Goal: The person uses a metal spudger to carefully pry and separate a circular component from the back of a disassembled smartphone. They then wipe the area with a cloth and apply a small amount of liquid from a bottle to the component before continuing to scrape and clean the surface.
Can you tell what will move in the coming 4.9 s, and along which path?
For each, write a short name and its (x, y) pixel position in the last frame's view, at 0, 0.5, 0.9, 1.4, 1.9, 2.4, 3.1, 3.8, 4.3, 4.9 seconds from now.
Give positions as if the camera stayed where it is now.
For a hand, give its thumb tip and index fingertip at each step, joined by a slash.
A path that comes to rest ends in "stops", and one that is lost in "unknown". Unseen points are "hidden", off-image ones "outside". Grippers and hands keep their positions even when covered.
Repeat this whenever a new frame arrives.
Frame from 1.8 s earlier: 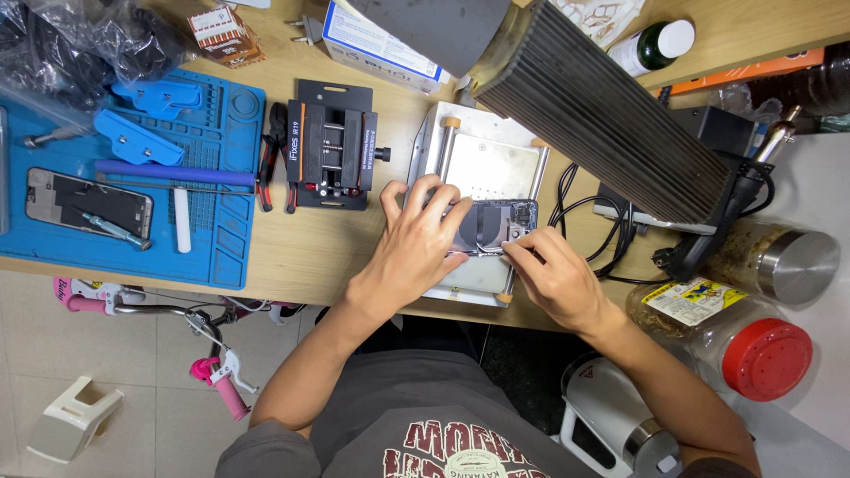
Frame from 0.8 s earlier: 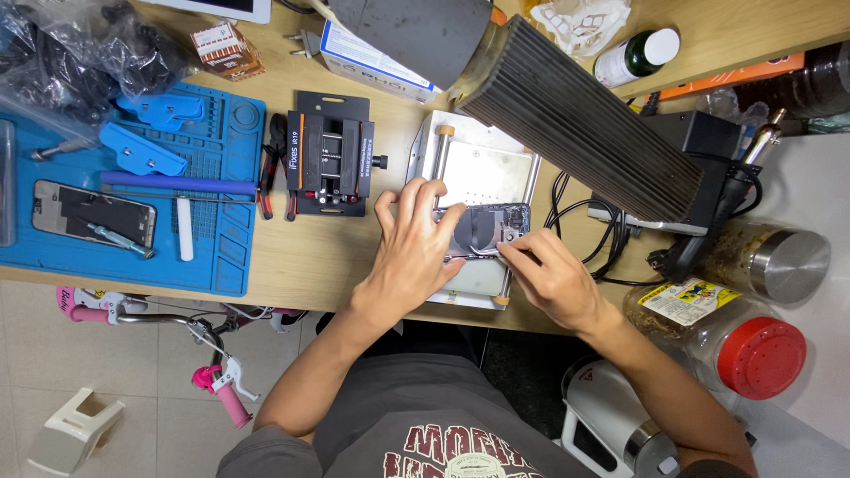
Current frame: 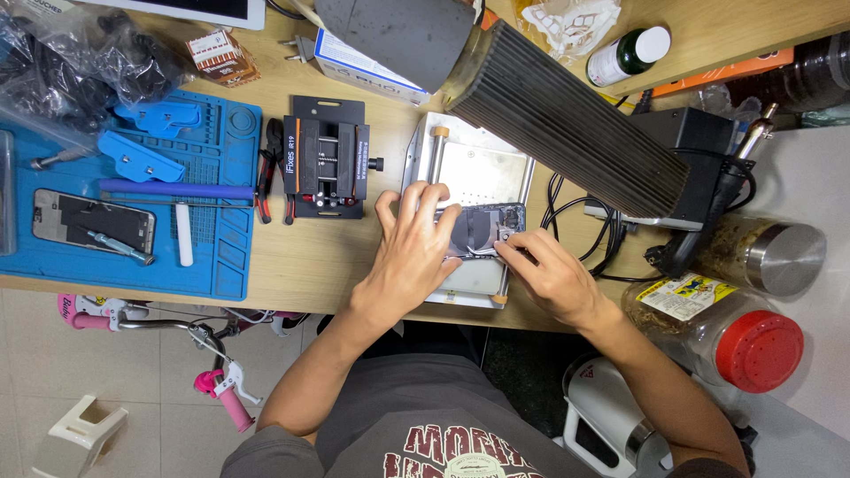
thin metal spudger: (487, 251) (485, 251) (483, 250) (480, 250) (481, 253) (501, 255) (482, 259) (485, 268) (481, 261) (476, 252)
left hand: (459, 265)/(456, 210) (451, 260)/(460, 178) (452, 262)/(457, 177) (453, 261)/(453, 175) (458, 269)/(457, 193) (459, 270)/(456, 208) (460, 268)/(458, 207) (463, 268)/(460, 198) (461, 264)/(461, 208) (466, 263)/(449, 195)
right hand: (514, 267)/(498, 243) (508, 267)/(497, 244) (498, 265)/(493, 244) (505, 267)/(491, 243) (492, 265)/(490, 246) (525, 271)/(514, 251) (491, 274)/(493, 255) (482, 275)/(495, 255) (480, 273)/(488, 258) (476, 262)/(484, 251)

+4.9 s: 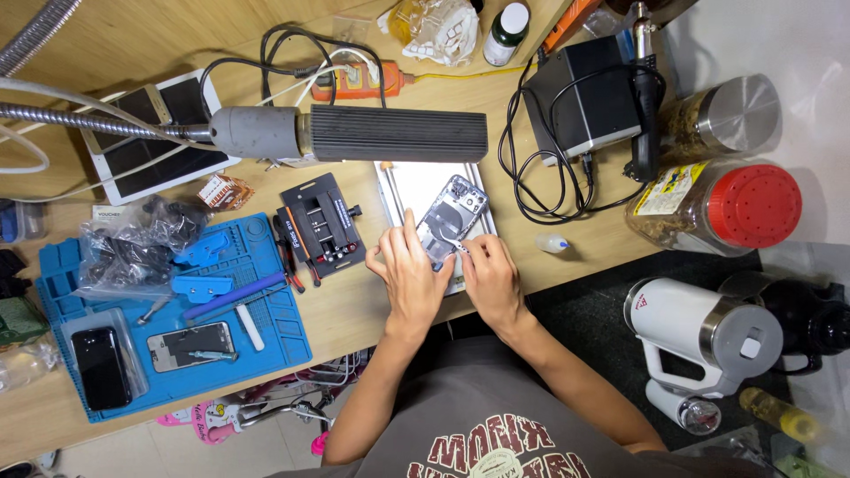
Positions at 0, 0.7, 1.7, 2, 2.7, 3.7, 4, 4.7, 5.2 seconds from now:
left hand: (454, 259)/(407, 212) (446, 259)/(427, 245) (438, 255)/(432, 247) (437, 256)/(435, 249) (437, 251)/(403, 219) (437, 251)/(399, 218) (438, 252)/(398, 217) (443, 251)/(429, 215) (438, 256)/(428, 223)

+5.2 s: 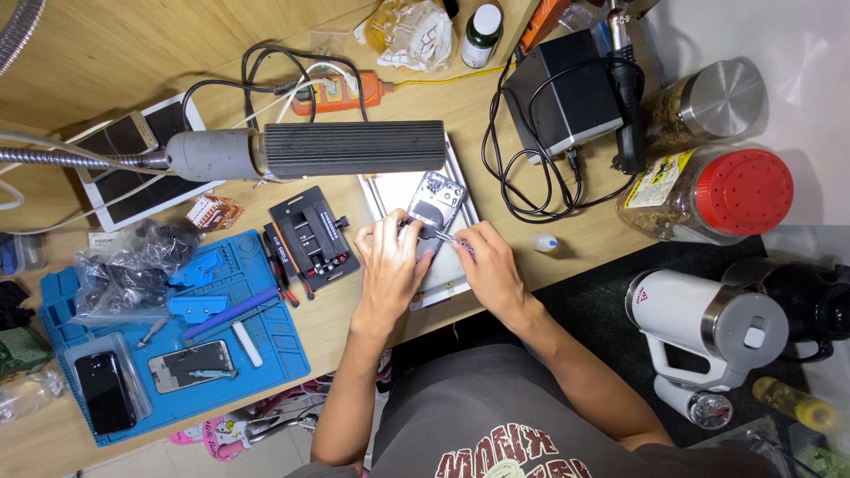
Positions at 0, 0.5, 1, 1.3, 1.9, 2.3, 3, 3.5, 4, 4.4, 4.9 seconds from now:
thin metal spudger: (456, 242) (453, 241) (452, 239) (450, 239) (450, 237) (450, 231) (455, 223) (454, 216) (450, 207) stops
left hand: (431, 254)/(420, 222) (423, 239)/(426, 223) (422, 242)/(424, 224) (426, 253)/(416, 239) (434, 255)/(429, 242) (435, 252)/(428, 245) (434, 248)/(420, 248) (437, 251)/(421, 250) (436, 251)/(420, 250) (437, 252)/(418, 247) (435, 252)/(414, 241)
right hand: (456, 244)/(457, 237) (457, 246)/(458, 237) (458, 245)/(458, 238) (452, 249)/(455, 239) (451, 248)/(453, 235) (456, 242)/(457, 230) (467, 235)/(461, 220) (476, 220)/(466, 207) (473, 205)/(455, 197) stops

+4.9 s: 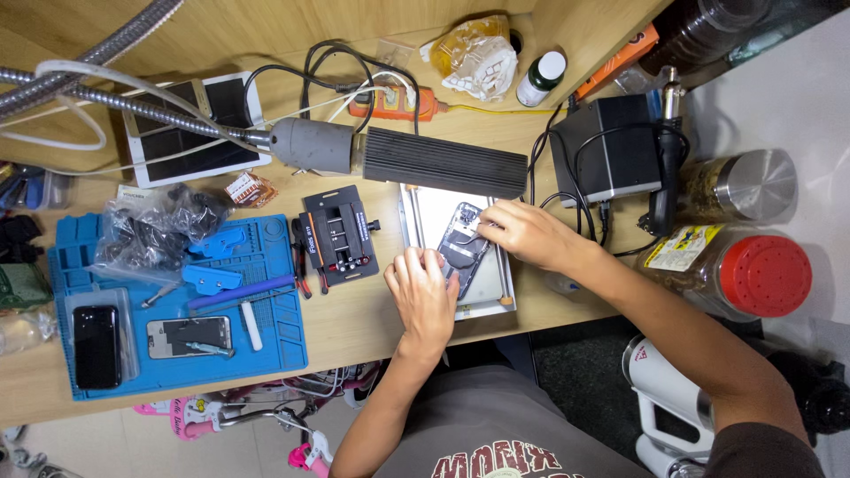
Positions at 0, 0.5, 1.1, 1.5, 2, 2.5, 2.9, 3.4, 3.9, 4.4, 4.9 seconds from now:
left hand: (456, 276)/(440, 262) (436, 309)/(429, 308) (459, 283)/(442, 273) (454, 279)/(443, 275) (456, 279)/(443, 271) (451, 276)/(443, 271) (451, 275)/(444, 268) (435, 269)/(430, 265) (439, 265)/(438, 263) (444, 268)/(428, 251) (441, 263)/(431, 248)
right hand: (498, 240)/(483, 229) (490, 238)/(478, 227) (489, 240)/(478, 229) (496, 235)/(476, 224) (488, 232)/(480, 224) stops

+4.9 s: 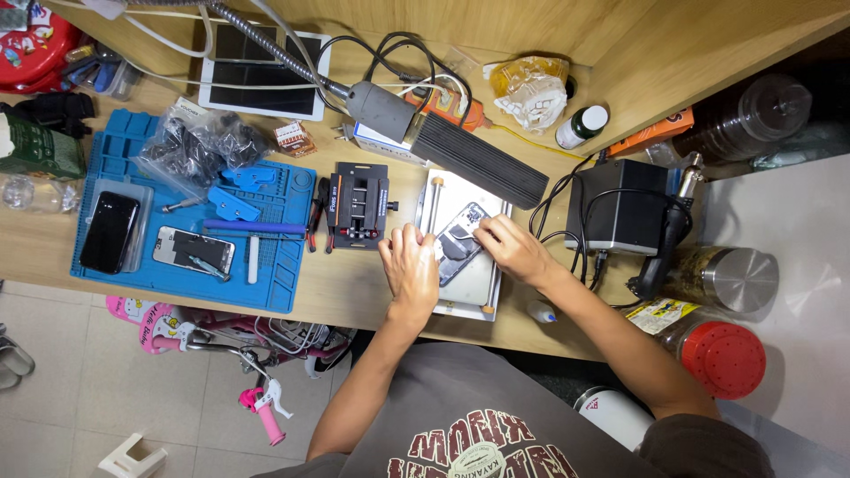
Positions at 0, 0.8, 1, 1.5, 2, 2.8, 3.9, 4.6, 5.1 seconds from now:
thin metal spudger: (470, 238) (484, 235) (484, 237) (485, 237) (499, 240) (493, 250) (484, 251) (482, 250) (474, 247)
left hand: (438, 261)/(433, 244) (435, 259)/(428, 236) (448, 264)/(440, 236) (457, 256)/(456, 235) (454, 256)/(455, 247) (442, 266)/(444, 257) (448, 277)/(433, 250) (442, 280)/(433, 255) (441, 282)/(431, 244)
right hand: (487, 243)/(477, 230) (491, 241)/(491, 231) (492, 241)/(492, 232) (491, 241)/(489, 232) (508, 243)/(508, 234) (497, 257)/(497, 248) (490, 255)/(488, 245) (486, 254)/(487, 246) (479, 254)/(481, 244)

